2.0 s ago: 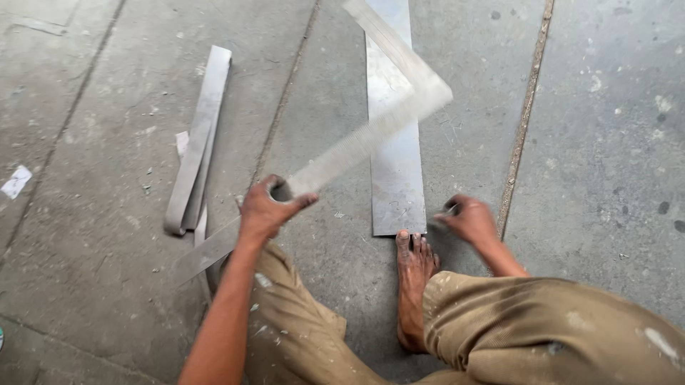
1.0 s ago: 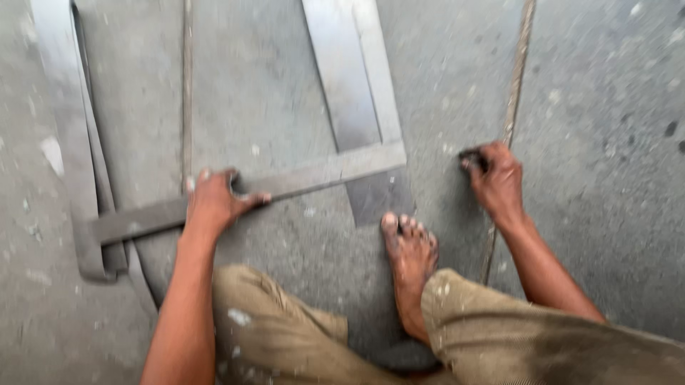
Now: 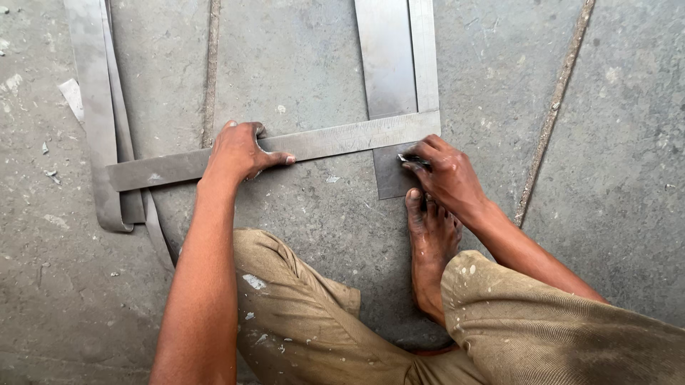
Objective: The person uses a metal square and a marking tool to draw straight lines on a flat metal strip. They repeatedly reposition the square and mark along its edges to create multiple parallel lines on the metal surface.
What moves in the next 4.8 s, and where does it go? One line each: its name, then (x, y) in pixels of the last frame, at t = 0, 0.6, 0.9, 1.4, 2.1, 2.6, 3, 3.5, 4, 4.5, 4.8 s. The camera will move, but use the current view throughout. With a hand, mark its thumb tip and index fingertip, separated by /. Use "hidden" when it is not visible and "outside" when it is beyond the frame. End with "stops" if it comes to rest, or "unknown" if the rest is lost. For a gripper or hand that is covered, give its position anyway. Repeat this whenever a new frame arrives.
L-shaped metal square: (334, 140) (336, 140) (337, 139) (337, 139) (334, 142) (342, 144) (310, 76) (307, 31) (305, 28) (303, 28) (308, 33)
small dark marking tool: (411, 159) (420, 168) (421, 157) (416, 145) (415, 148) (422, 179) (474, 119) (458, 58) (395, 32) (389, 31) (393, 68)
left hand: (290, 166)/(260, 145) (289, 165)/(260, 147) (291, 163)/(261, 145) (293, 163)/(259, 145) (290, 165)/(259, 140) (293, 166)/(263, 138) (266, 101)/(228, 77) (262, 54)/(226, 42) (260, 52)/(217, 24) (258, 52)/(213, 17) (259, 55)/(217, 21)
right hand: (408, 165)/(407, 154) (421, 174)/(419, 163) (421, 165)/(421, 153) (431, 147)/(420, 144) (417, 155)/(418, 148) (426, 180)/(421, 173) (469, 125)/(470, 114) (452, 64)/(452, 54) (394, 39)/(391, 28) (393, 35)/(390, 29) (400, 63)/(392, 59)

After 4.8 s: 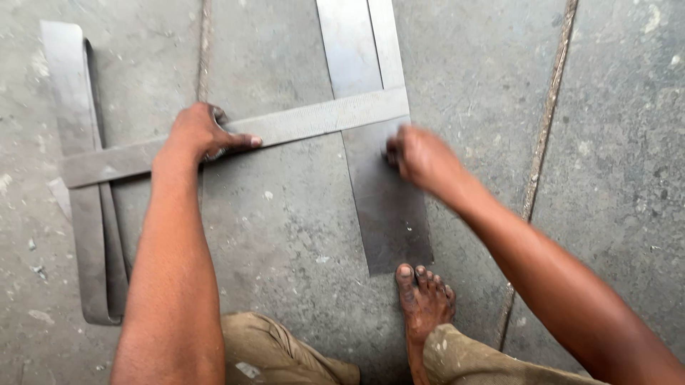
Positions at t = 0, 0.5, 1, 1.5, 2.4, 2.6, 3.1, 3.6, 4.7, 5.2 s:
L-shaped metal square: (305, 122) (299, 124) (300, 120) (311, 121) (353, 89) (362, 85) (364, 87) (367, 85) (364, 86) (355, 80)
small dark marking tool: (391, 155) (393, 132) (383, 122) (404, 175) (433, 241) (426, 243) (419, 236) (416, 234) (469, 136) (416, 28)
left hand: (258, 148)/(218, 119) (256, 152)/(215, 126) (257, 147)/(214, 117) (262, 148)/(224, 122) (387, 138)/(353, 134) (391, 139)/(357, 139) (390, 135)/(360, 109) (397, 155)/(371, 104) (391, 173)/(369, 100) (377, 164)/(368, 97)
right hand: (398, 150)/(389, 146) (392, 138)/(389, 128) (395, 123)/(386, 122) (405, 178)/(402, 174) (419, 259)/(429, 245) (405, 268)/(424, 245) (402, 265)/(420, 233) (392, 265)/(418, 231) (478, 140)/(478, 135) (421, 39)/(423, 29)

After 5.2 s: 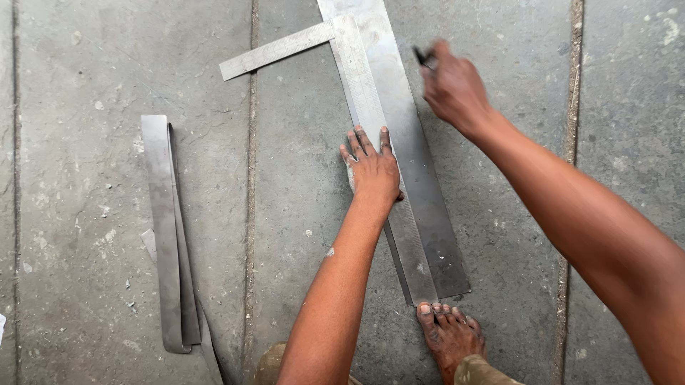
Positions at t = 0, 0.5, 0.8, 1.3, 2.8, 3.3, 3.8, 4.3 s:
L-shaped metal square: (367, 112) (367, 112) (367, 112) (367, 112) (385, 118) (361, 82) (379, 50) (371, 37)
wide flat metal strip: (394, 118) (394, 118) (394, 118) (394, 118) (409, 96) (412, 139) (401, 104) (401, 104)
small dark marking tool: (421, 56) (367, 24) (384, 40) (419, 76) (488, 250) (515, 303) (505, 243) hidden
left hand: (394, 190)/(380, 125) (399, 198)/(381, 126) (399, 194)/(382, 121) (406, 196)/(385, 122) (438, 274)/(389, 254) (399, 223)/(365, 214) (429, 203)/(404, 200) (390, 131)/(367, 127)
right hand: (427, 66)/(428, 56) (376, 28)/(372, 27) (441, 218)/(424, 199) (425, 85)/(431, 81) (477, 256)/(483, 243) (506, 314)/(507, 297) (494, 259)/(498, 239) (416, 233)/(441, 185)

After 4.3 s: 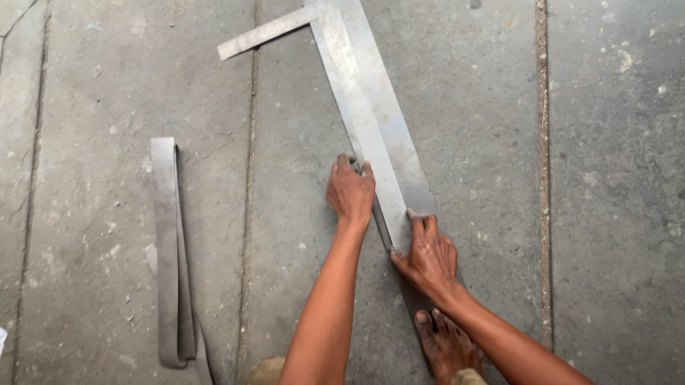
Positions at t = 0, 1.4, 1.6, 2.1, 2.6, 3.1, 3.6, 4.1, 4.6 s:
L-shaped metal square: (353, 91) (284, 212) (288, 171) (303, 118) (314, 116) (307, 124) (311, 133) (313, 133) (310, 127)
small dark marking tool: hidden (518, 380) (520, 330) (472, 172) (446, 118) (438, 99) (415, 125) (382, 124) (385, 129)
left hand: (369, 165)/(350, 163) (272, 299)/(221, 281) (278, 222)/(237, 202) (282, 148)/(256, 123) (280, 146)/(256, 124) (269, 157)/(242, 129) (271, 161)/(243, 134) (276, 162)/(241, 130) (276, 157)/(244, 129)
right hand: (394, 256)/(415, 212) outside/(521, 368) (528, 338)/(515, 318) (474, 179)/(466, 168) (442, 125)/(441, 113) (436, 103)/(432, 99) (411, 129)/(409, 124) (382, 131)/(379, 120) (390, 123)/(385, 126)

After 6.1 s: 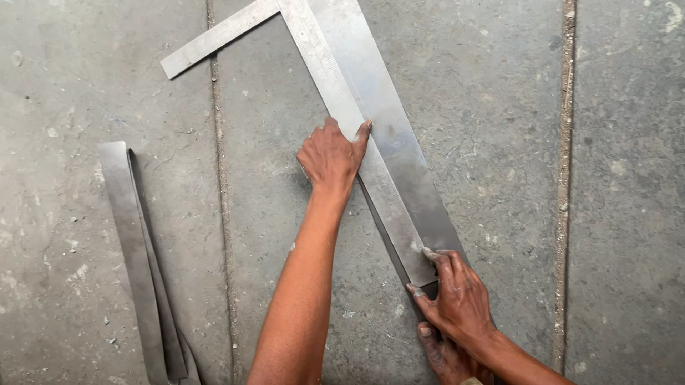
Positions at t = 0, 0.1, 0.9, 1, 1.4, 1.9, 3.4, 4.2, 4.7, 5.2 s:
small dark marking tool: hidden hidden hidden hidden hidden hidden hidden (428, 258) (414, 44) outside
left hand: (370, 128)/(335, 133) (374, 128)/(321, 109) (373, 133)/(323, 98) (374, 134)/(324, 99) (376, 134)/(326, 97) (372, 134)/(323, 97) (373, 133)/(326, 95) (369, 129)/(321, 93) (354, 114)/(332, 84) (354, 111)/(332, 81)
right hand: (411, 288)/(430, 252) (412, 287)/(431, 252) (407, 285)/(428, 249) (407, 285)/(427, 249) (405, 286)/(426, 249) (404, 285)/(424, 248) (404, 287)/(425, 255) (410, 284)/(428, 247) (422, 52)/(418, 46) outside

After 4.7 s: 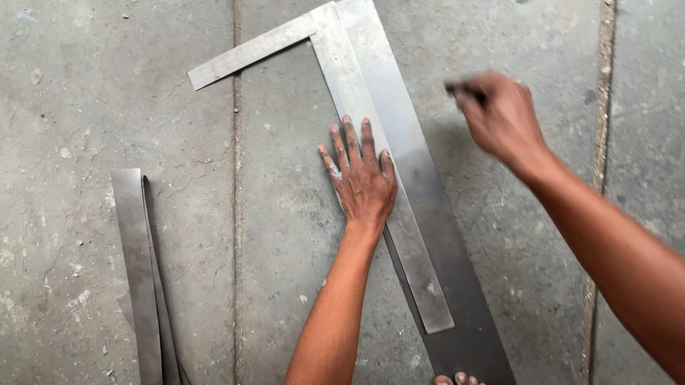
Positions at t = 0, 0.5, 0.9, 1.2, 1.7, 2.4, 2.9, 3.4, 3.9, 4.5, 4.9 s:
L-shaped metal square: (366, 123) (366, 123) (366, 123) (366, 123) (366, 123) (346, 118) (354, 131) (333, 181) (338, 244) (224, 288) (237, 239)
wide flat metal strip: (413, 176) (413, 176) (413, 176) (413, 176) (413, 176) (413, 176) (413, 176) (413, 176) (469, 61) (432, 15) (365, 215)
small dark marking tool: (457, 88) outside (360, 32) (421, 224) (355, 26) (521, 339) hidden hidden hidden hidden hidden
left hand: (385, 154)/(364, 121) (385, 151)/(364, 117) (385, 152)/(366, 119) (382, 151)/(364, 116) (386, 152)/(367, 120) (376, 163)/(350, 124) (405, 332)/(363, 316) outside outside outside outside
right hand: (465, 99)/(460, 89) (360, 11)/outside (371, 52)/(372, 39) (434, 241)/(414, 216) (361, 33)/(357, 23) (540, 335)/(539, 303) (477, 381)/(468, 343) outside/(571, 361) (446, 307)/(459, 283) (512, 286)/(535, 267) (595, 178)/(608, 177)

